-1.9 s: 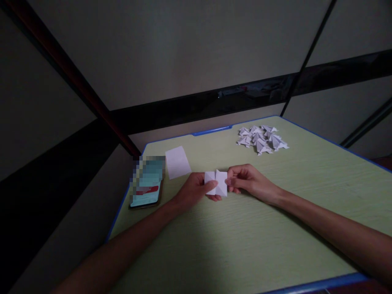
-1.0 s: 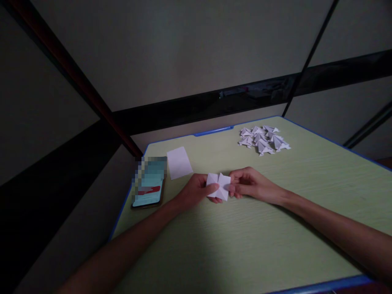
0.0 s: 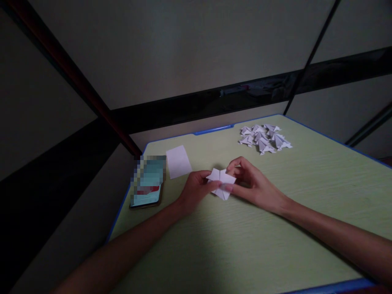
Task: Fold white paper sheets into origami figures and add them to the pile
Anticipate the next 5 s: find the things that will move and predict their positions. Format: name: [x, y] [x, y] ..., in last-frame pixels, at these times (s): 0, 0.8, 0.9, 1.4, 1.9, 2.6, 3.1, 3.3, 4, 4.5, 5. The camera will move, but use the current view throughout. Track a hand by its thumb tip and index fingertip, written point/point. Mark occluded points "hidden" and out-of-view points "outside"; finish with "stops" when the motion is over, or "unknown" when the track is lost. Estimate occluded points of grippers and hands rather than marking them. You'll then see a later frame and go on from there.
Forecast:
left hand: [223, 184]/[222, 183] [219, 177]/[219, 180] [219, 177]/[219, 180] [221, 183]/[222, 186] [224, 189]/[224, 193] [226, 185]/[226, 190] [227, 188]/[224, 193] [227, 186]/[223, 194] [227, 186]/[223, 196] [224, 184]/[221, 188] [223, 180]/[223, 183]
right hand: [225, 186]/[229, 175] [227, 187]/[232, 178] [228, 185]/[231, 177] [228, 182]/[225, 184] [227, 187]/[226, 187] [226, 182]/[229, 180] [227, 183]/[232, 182] [227, 183]/[231, 183] [222, 187]/[230, 189] [225, 182]/[229, 182] [225, 182]/[229, 175]

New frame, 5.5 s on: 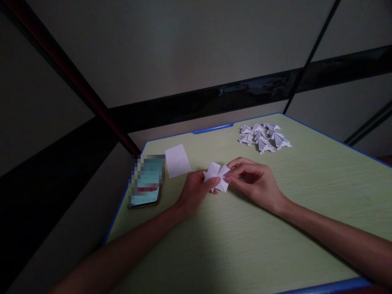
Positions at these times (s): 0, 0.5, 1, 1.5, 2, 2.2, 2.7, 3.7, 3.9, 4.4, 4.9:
partly folded white origami paper: [218, 177] [219, 184] [215, 180] [215, 180] [214, 182] [216, 184] [219, 186] [221, 181] stops
left hand: [221, 178]/[220, 187] [224, 185]/[225, 187] [220, 178]/[222, 182] [220, 178]/[221, 182] [221, 181]/[221, 183] [223, 182]/[223, 187] [225, 185]/[230, 189] [206, 188]/[227, 191] [206, 187]/[225, 191] [207, 190]/[225, 189] [210, 190]/[227, 190]
right hand: [227, 180]/[228, 182] [231, 188]/[228, 194] [226, 181]/[232, 183] [228, 180]/[230, 185] [224, 181]/[229, 183] [220, 183]/[229, 186] [225, 181]/[232, 189] [229, 186]/[226, 192] [229, 184]/[229, 190] [230, 183]/[228, 186] [228, 182]/[227, 184]

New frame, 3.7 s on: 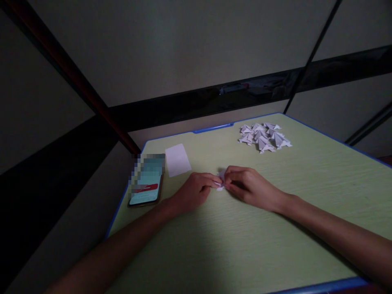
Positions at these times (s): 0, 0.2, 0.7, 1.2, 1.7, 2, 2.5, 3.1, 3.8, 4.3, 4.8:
right hand: [228, 185]/[226, 192] [228, 183]/[228, 189] [229, 183]/[227, 186] [227, 182]/[226, 184] [229, 185]/[234, 185] [229, 184]/[232, 185] [230, 182]/[231, 184] [227, 183]/[230, 184] [228, 184]/[230, 185] [230, 184]/[230, 186] [230, 176]/[230, 175]

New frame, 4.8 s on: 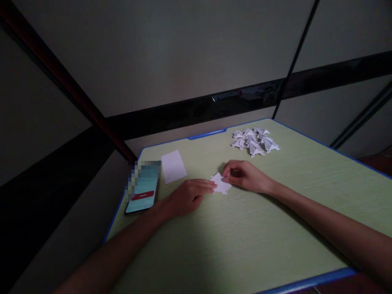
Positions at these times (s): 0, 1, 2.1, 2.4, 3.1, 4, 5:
left hand: [200, 193]/[218, 195] [219, 207]/[223, 186] [214, 203]/[222, 186] [214, 203]/[221, 182] [215, 203]/[221, 181] [215, 201]/[220, 181] [218, 202]/[224, 188]
right hand: [224, 180]/[224, 179] [225, 181]/[223, 180] [225, 182]/[224, 182] [226, 181]/[222, 184] [225, 182]/[223, 187] [225, 184]/[227, 189] [230, 187]/[227, 190]

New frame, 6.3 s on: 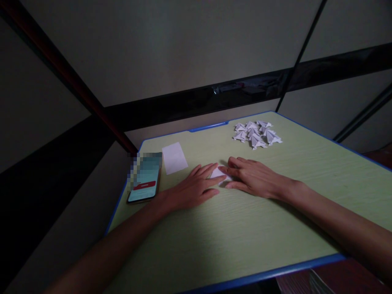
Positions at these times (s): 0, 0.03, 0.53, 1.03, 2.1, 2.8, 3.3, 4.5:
left hand: [218, 192]/[227, 178] [218, 192]/[227, 178] [218, 193]/[226, 178] [217, 192]/[226, 178] [213, 195]/[221, 179] [212, 197]/[219, 191] [211, 195]/[215, 194] [210, 195]/[223, 181]
right hand: [227, 187]/[223, 174] [227, 187]/[222, 174] [231, 190]/[229, 179] [236, 190]/[245, 188] [229, 183]/[225, 185] [228, 176]/[227, 182] [227, 173]/[226, 177] [230, 175]/[225, 178]

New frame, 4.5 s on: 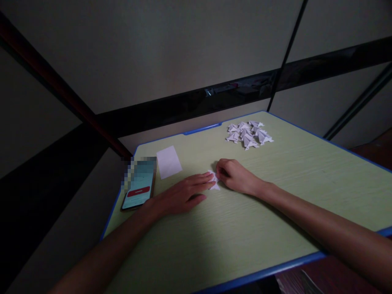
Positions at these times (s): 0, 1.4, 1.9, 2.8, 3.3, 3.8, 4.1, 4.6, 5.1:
left hand: [204, 197]/[217, 183] [203, 200]/[213, 191] [204, 195]/[211, 190] [207, 196]/[218, 188] [210, 180]/[212, 176] [211, 184]/[210, 179] [211, 183]/[211, 177] [208, 185]/[206, 179] [208, 185]/[207, 180]

